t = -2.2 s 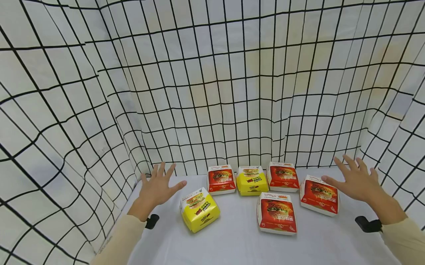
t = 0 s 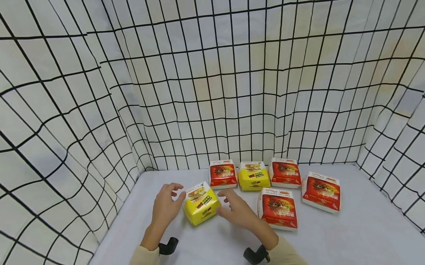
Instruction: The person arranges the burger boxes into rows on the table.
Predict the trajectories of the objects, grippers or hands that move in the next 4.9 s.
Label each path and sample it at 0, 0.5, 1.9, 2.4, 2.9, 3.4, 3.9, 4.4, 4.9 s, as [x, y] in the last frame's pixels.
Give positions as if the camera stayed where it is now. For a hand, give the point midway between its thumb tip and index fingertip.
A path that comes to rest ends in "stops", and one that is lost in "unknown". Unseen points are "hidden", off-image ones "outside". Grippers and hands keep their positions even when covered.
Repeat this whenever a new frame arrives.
left hand: [177, 190] [177, 193] [183, 204] [186, 205] [183, 205] [179, 201] [179, 197] [182, 203] [183, 204]

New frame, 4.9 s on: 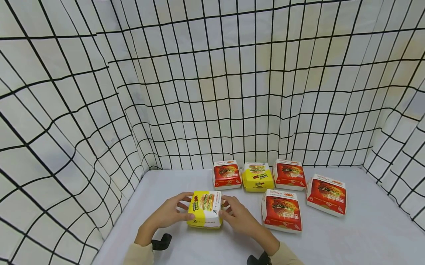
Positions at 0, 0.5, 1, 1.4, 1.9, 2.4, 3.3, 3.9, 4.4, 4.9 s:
right hand: [211, 204] [212, 205] [215, 202] [214, 204] [212, 206] [210, 207] [209, 212] stops

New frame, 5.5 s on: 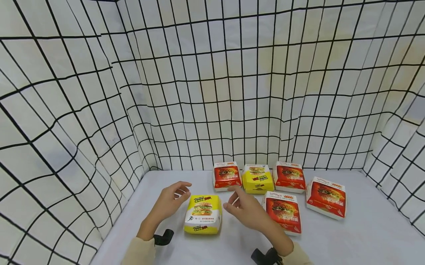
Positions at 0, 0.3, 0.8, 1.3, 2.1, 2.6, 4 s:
red and white burger box: [226, 176] [226, 176] [226, 176] [226, 177] [221, 178] [217, 179] [216, 179]
left hand: [184, 189] [187, 176] [199, 168] [207, 172] [205, 175] [201, 176] [199, 174]
right hand: [216, 197] [220, 184] [220, 169] [220, 170] [221, 178] [216, 179] [216, 177]

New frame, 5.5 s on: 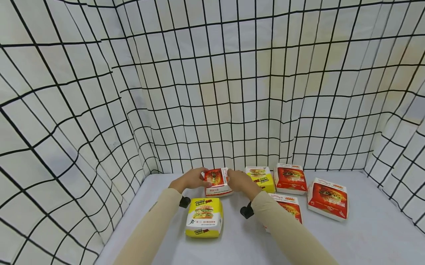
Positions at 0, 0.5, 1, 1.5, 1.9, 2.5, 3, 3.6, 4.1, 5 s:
left hand: [202, 177] [199, 177] [195, 175] [193, 177] [197, 179] [199, 178] [198, 177] stops

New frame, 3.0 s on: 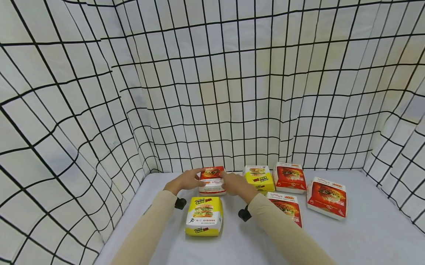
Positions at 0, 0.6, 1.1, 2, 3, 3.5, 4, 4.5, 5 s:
red and white burger box: [284, 211] [284, 211] [284, 211] [284, 211] [284, 211] [284, 211] [284, 211] [282, 214] [275, 218]
left hand: [198, 176] [197, 176] [195, 177] [195, 177] [200, 170] [231, 195] [256, 210] [258, 213] [255, 212]
right hand: [213, 181] [214, 178] [212, 180] [212, 180] [228, 180] [261, 189] [277, 193] [276, 200] [269, 203]

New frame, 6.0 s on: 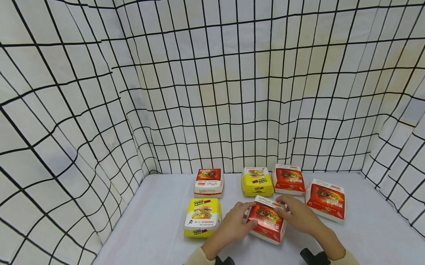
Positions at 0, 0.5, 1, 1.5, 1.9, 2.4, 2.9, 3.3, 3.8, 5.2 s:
left hand: [249, 212] [246, 209] [243, 207] [246, 207] [254, 217] [252, 217] [251, 216] [250, 213] [246, 209] [242, 204]

